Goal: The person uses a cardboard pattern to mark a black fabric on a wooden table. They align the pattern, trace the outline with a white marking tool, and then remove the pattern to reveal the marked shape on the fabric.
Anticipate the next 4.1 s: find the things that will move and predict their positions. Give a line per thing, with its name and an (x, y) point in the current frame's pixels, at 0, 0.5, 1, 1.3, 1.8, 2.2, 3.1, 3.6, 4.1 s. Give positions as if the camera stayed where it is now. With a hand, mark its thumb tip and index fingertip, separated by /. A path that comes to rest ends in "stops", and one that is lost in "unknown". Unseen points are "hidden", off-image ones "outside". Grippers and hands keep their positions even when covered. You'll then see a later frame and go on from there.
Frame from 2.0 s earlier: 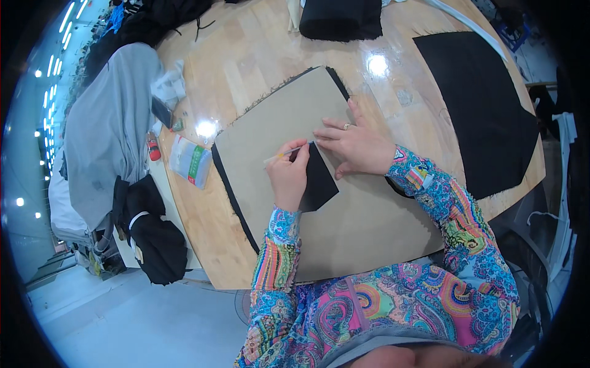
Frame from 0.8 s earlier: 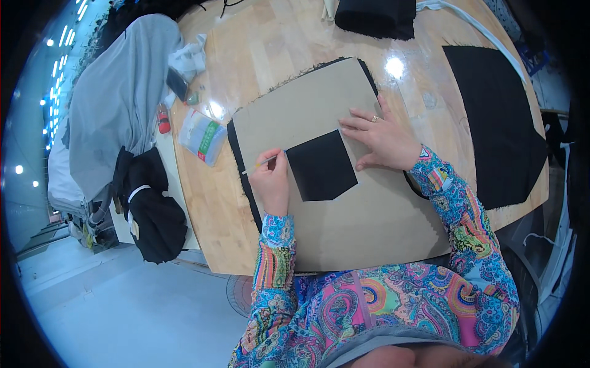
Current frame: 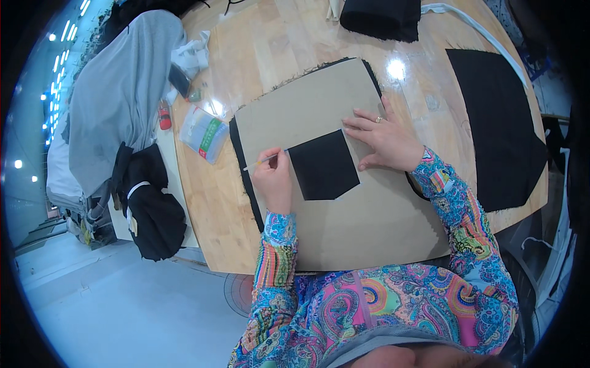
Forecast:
thin marking pen: (265, 160) (263, 160) (270, 160) (263, 163) (267, 164) (273, 171) (309, 210) (314, 209) (284, 209)
left hand: (281, 152)/(281, 152) (279, 151)/(279, 153) (283, 148)/(282, 154) (276, 150)/(277, 155) (281, 150)/(280, 155) (287, 160)/(286, 166) (326, 202)/(322, 201) (328, 201)/(324, 200) (299, 200)/(296, 203)

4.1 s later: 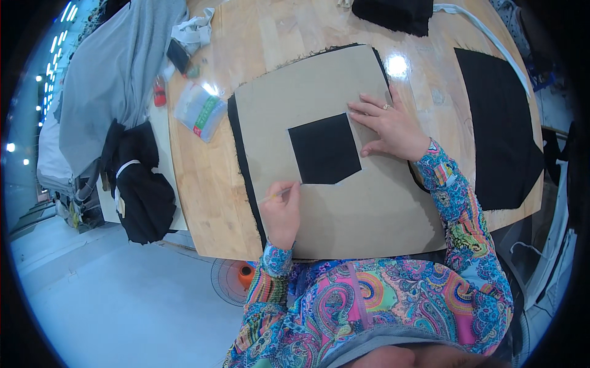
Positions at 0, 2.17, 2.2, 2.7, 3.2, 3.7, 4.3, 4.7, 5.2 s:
thin marking pen: (279, 193) (312, 162) (314, 152) (323, 131) (325, 130) (336, 147) (338, 174) (318, 128) (290, 152)
left hand: (296, 184)/(292, 187) (328, 159)/(326, 157) (329, 148)/(326, 146) (339, 119)/(334, 121) (340, 119)/(335, 120) (346, 137)/(343, 135) (349, 163)/(346, 161) (337, 117)/(332, 118) (306, 138)/(303, 138)

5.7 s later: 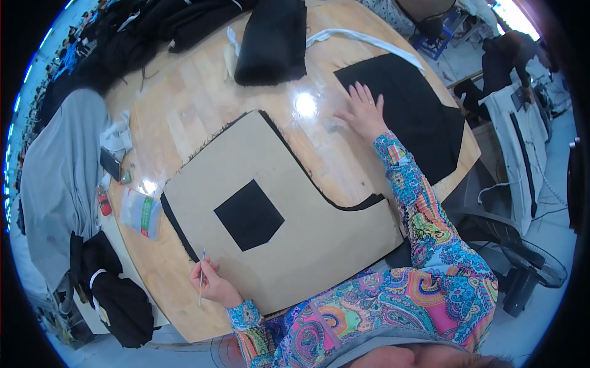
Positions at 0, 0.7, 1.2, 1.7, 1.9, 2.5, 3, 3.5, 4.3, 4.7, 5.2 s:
cardboard pattern with pocket cutout: (288, 229) (289, 229) (294, 222) (258, 234) (195, 263) (166, 272) stops
thin marking pen: (202, 278) (206, 278) (198, 271) (182, 303) (156, 333) (289, 271) (317, 262) (241, 291) (277, 64) (393, 146) (390, 190)
black fabric panel: (264, 219) (264, 219) (264, 219) (264, 219) (264, 219) (259, 232) (267, 232) (271, 223) (361, 33) (405, 81) (390, 109)
left hand: (201, 263)/(201, 263) (202, 264)/(200, 259) (208, 257)/(199, 256) (180, 284)/(180, 290) (152, 317)/(151, 322) (301, 281)/(296, 275) (338, 261)/(328, 262) (259, 290)/(253, 291) (306, 39)/(304, 38) (391, 144)/(396, 144) (391, 188)/(394, 187)
right hand: (332, 119)/(346, 93) (405, 105)/(423, 104) (349, 206)/(345, 188) (356, 198)/(355, 183) (360, 213)/(363, 197) (358, 239)/(358, 234) (368, 253)/(364, 266) (356, 215)/(346, 192) outside (459, 66)/(463, 60) (445, 115)/(449, 103)

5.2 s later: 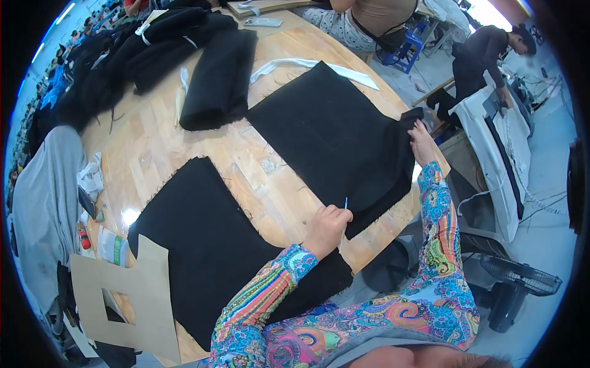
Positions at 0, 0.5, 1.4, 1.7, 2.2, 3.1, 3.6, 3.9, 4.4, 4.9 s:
thin marking pen: (344, 224) (343, 221) (340, 222) (342, 222) (342, 221) (347, 221) (353, 230) (354, 233) (264, 264) (157, 352)
black fabric panel: (336, 138) (337, 139) (331, 139) (332, 139) (332, 139) (345, 143) (354, 147) (352, 148) (347, 147) (347, 147)
left hand: (345, 221)/(348, 220) (344, 220)/(345, 219) (342, 221)/(344, 220) (344, 221)/(346, 219) (343, 222)/(346, 219) (349, 218)/(352, 217) (352, 228)/(354, 226) (353, 233)/(355, 231) (278, 261)/(281, 257) (159, 334)/(152, 337)
right hand: (409, 132)/(414, 118) (405, 160)/(407, 127) (389, 128)/(396, 122) (387, 120)/(391, 121) (380, 118)/(385, 118) (444, 129)/(442, 126) (443, 148)/(441, 145) (437, 148)/(450, 143) (373, 167)/(384, 149) (267, 287)/(250, 274)

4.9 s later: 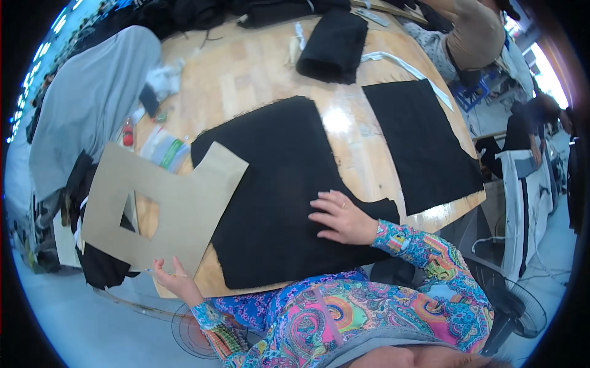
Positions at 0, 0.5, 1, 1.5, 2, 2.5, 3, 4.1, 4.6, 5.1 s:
thin marking pen: (161, 276) (149, 271) (360, 242) (372, 241) (379, 244) (167, 283) (146, 271) (205, 140) (203, 146) (136, 273)
black fabric panel: (281, 196) (281, 196) (286, 190) (287, 191) (284, 191) (295, 196) (294, 194) (284, 194) (274, 192) (274, 192)
left hand: (174, 257)/(163, 258) (161, 256)/(151, 263) (362, 254)/(361, 248) (370, 250)/(373, 249) (382, 261)/(381, 254) (164, 268)/(161, 271) (152, 259)/(144, 265) (214, 140)/(209, 138) (202, 141)/(198, 140) (135, 261)/(131, 268)
right hand: (324, 234)/(316, 215) (303, 245)/(293, 225) (314, 111)/(316, 106) (307, 107)/(312, 105) (312, 104)/(316, 97) (389, 205)/(395, 198) (407, 205)/(410, 203) (374, 325)/(367, 321) (397, 295)/(381, 299) (372, 318)/(359, 316)

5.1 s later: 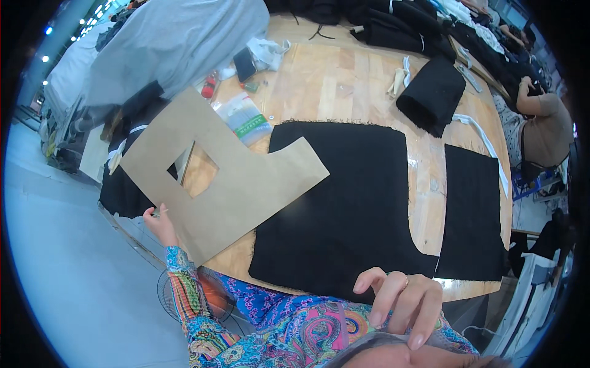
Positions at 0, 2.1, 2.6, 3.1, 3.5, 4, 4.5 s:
cardboard pattern with pocket cutout: (225, 183) (377, 234) (377, 234) (376, 234) (371, 234) stops
thin marking pen: (159, 215) (291, 197) (291, 198) (287, 238) (283, 277) (280, 275) (280, 274)
left hand: (162, 204)/(155, 208) (300, 197)/(297, 199) (301, 197)/(297, 199) (300, 239)/(293, 240) (296, 278)/(288, 279) (290, 275)/(285, 276) (289, 275)/(284, 275)
right hand: (413, 351)/(411, 345) (311, 157)/(315, 134) unknown

